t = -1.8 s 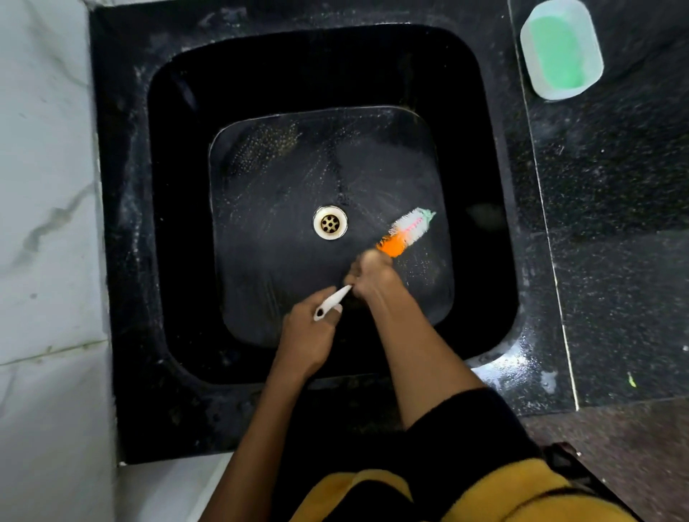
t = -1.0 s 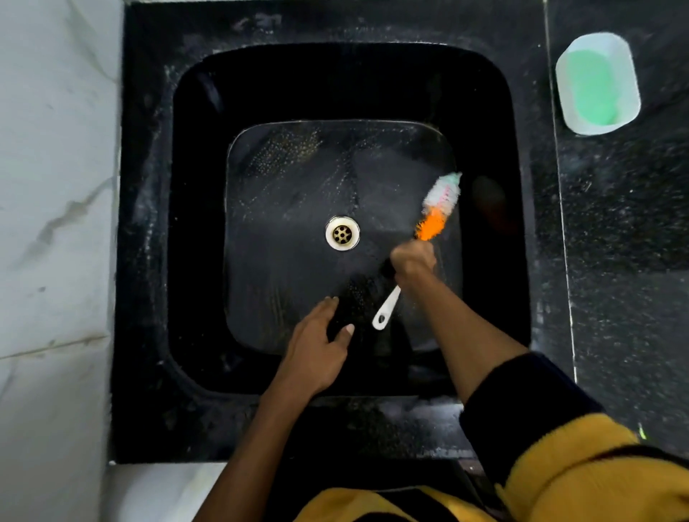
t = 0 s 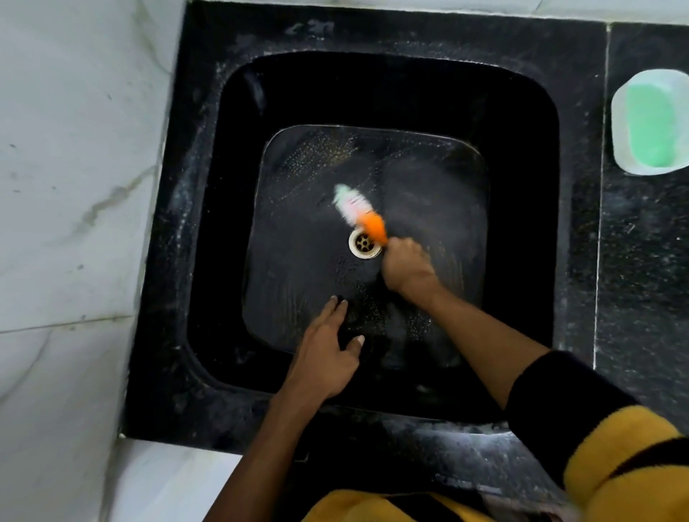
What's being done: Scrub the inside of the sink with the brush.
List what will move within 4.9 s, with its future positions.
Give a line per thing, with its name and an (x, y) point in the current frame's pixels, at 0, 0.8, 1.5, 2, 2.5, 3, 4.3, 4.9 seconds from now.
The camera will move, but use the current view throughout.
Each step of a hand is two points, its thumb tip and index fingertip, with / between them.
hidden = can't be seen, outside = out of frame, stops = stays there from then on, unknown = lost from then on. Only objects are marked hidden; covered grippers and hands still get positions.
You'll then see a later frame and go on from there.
orange and white bottle brush: (385, 245) (355, 203) (464, 234) (430, 290) (393, 298) (448, 272) (369, 290) (388, 268)
left hand: (361, 335)/(343, 296) (352, 329)/(331, 289) (359, 336)/(337, 289) (364, 338)/(342, 289) (355, 334)/(335, 293) (355, 334)/(337, 295) (375, 332)/(375, 324) (360, 319)/(370, 330)
right hand: (398, 252)/(396, 248) (362, 195)/(357, 197) (466, 237)/(470, 234) (428, 298)/(436, 293) (395, 296)/(386, 305) (445, 272)/(444, 270) (370, 290)/(358, 301) (392, 262)/(377, 267)

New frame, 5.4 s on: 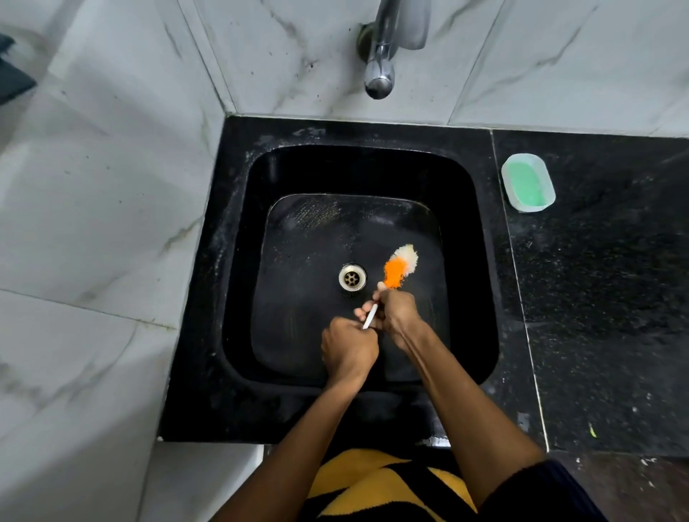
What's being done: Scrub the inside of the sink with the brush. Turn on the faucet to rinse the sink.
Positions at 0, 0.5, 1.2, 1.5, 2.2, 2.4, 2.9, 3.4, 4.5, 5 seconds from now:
orange and white bottle brush: (384, 294) (408, 292) (387, 294) (346, 279) (316, 263) (308, 275) (303, 291) (284, 313) (291, 292) (288, 297)
left hand: (365, 331)/(370, 331) (392, 333)/(392, 329) (383, 344)/(395, 349) (342, 325)/(355, 329) (306, 315)/(315, 319) (301, 326)/(310, 331) (301, 345)/(312, 348) (286, 366)/(298, 369) (293, 345)/(304, 346) (292, 350)/(303, 351)
right hand: (380, 292)/(373, 298) (398, 294)/(394, 292) (379, 290)/(376, 300) (383, 202)/(378, 211) (352, 73)/(365, 84) (361, 145)/(358, 151) (367, 210)/(370, 200) (310, 126)/(288, 124) (374, 191)/(374, 180) (350, 152)/(337, 145)

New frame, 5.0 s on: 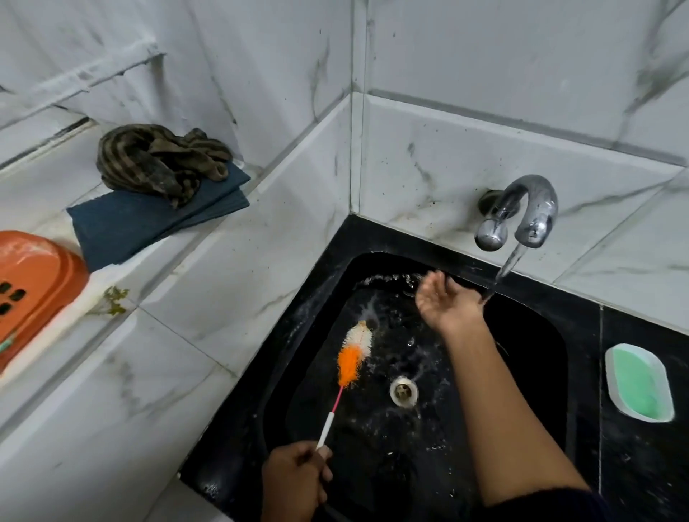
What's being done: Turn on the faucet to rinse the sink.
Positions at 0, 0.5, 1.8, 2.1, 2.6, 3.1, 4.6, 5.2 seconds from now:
orange and white bottle brush: (339, 394) (350, 403) (345, 391) (348, 388) (342, 392) (342, 393) (349, 366) (348, 357)
left hand: (322, 451)/(331, 458) (331, 458)/(341, 469) (329, 438)/(337, 458) (331, 436)/(342, 448) (328, 440)/(336, 453) (326, 441)/(334, 453) (335, 415)/(341, 422) (335, 407)/(340, 410)
right hand: (443, 283)/(434, 275) (380, 262)/(362, 263) (451, 316)/(456, 310) (404, 295)/(389, 289) (430, 312)/(430, 302) (365, 290)/(347, 294) (472, 322)/(461, 303) (453, 331)/(461, 330)

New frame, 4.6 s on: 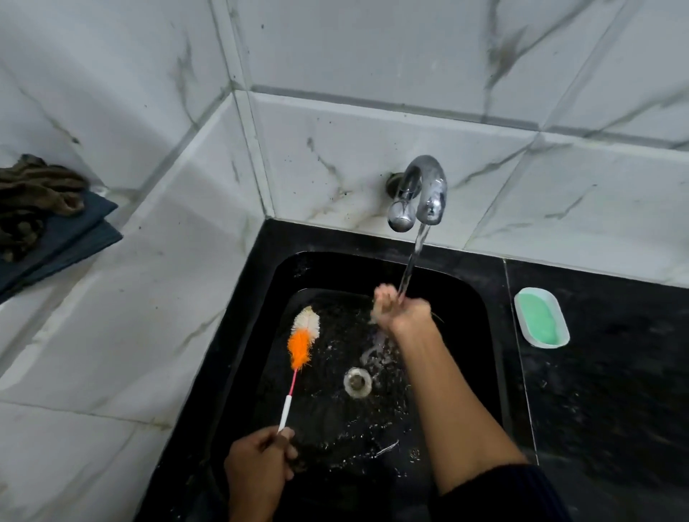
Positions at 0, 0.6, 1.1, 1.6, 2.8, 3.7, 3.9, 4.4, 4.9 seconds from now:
orange and white bottle brush: (294, 378) (291, 369) (306, 363) (310, 363) (287, 374) (272, 397) (272, 399) (269, 397) (275, 428)
left hand: (289, 432)/(296, 438) (287, 425)/(293, 426) (299, 417)/(308, 417) (304, 418)/(313, 418) (281, 433)/(290, 434) (269, 456)/(279, 459) (269, 458)/(279, 461) (266, 457)/(275, 460) (261, 490)/(271, 498)
right hand: (403, 302)/(389, 287) (388, 315)/(393, 312) (437, 295)/(424, 289) (410, 292)/(408, 278) (396, 292)/(379, 284) (383, 333)/(384, 324) (381, 305)/(367, 296) (379, 311)/(371, 298) (342, 296)/(324, 293)

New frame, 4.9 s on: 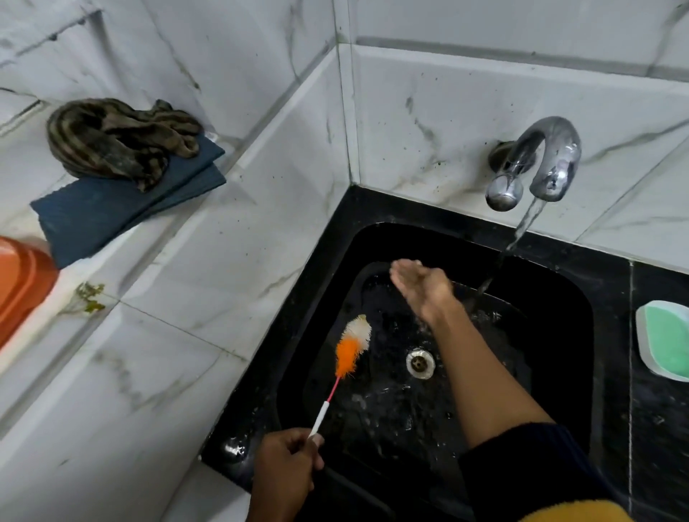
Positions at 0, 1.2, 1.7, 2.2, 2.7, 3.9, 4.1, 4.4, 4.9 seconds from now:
orange and white bottle brush: (335, 385) (348, 348) (364, 332) (372, 327) (376, 334) (360, 285) (357, 284) (352, 287) (346, 288)
left hand: (315, 437)/(324, 446) (331, 393)/(340, 406) (348, 375)/(354, 389) (355, 370)/(361, 380) (358, 376)/(367, 386) (327, 293)/(329, 299) (322, 294)/(325, 301) (318, 298)/(321, 305) (307, 302)/(310, 308)
right hand: (417, 273)/(399, 267) (457, 324)/(459, 310) (515, 325)/(506, 309) (497, 296)/(505, 287) (474, 327)/(467, 319) (452, 317)/(449, 311) (357, 348)/(342, 345) (369, 364)/(355, 359) (422, 319)/(420, 313)

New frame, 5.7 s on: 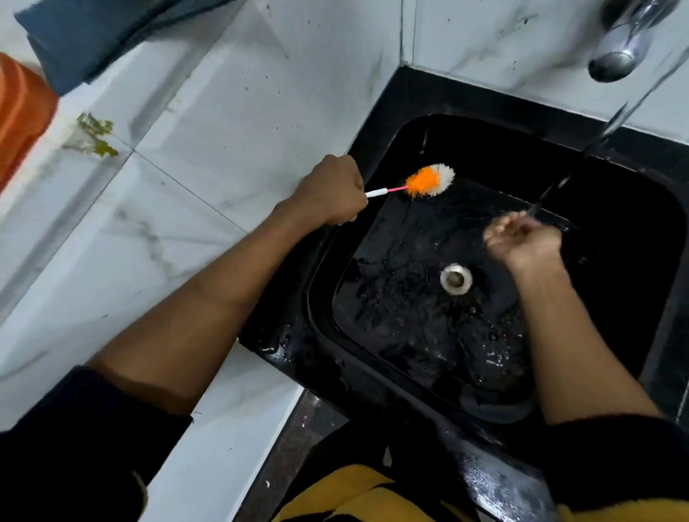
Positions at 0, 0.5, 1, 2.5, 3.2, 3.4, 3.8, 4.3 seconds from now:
orange and white bottle brush: (397, 189) (396, 198) (395, 208) (416, 226) (431, 229) stops
left hand: (353, 202)/(356, 210) (357, 207)/(358, 213) (354, 217)/(358, 223) (379, 234)/(377, 244) (395, 237)/(393, 247) (392, 240)/(392, 250) (393, 246)/(393, 257) (391, 243)/(390, 256)
right hand: (513, 226)/(521, 218) (360, 308)/(349, 321) (499, 224)/(500, 222) (491, 238)/(488, 236) (522, 287)/(518, 299) (494, 245)/(486, 241) (600, 267)/(608, 249) (510, 237)/(501, 220)

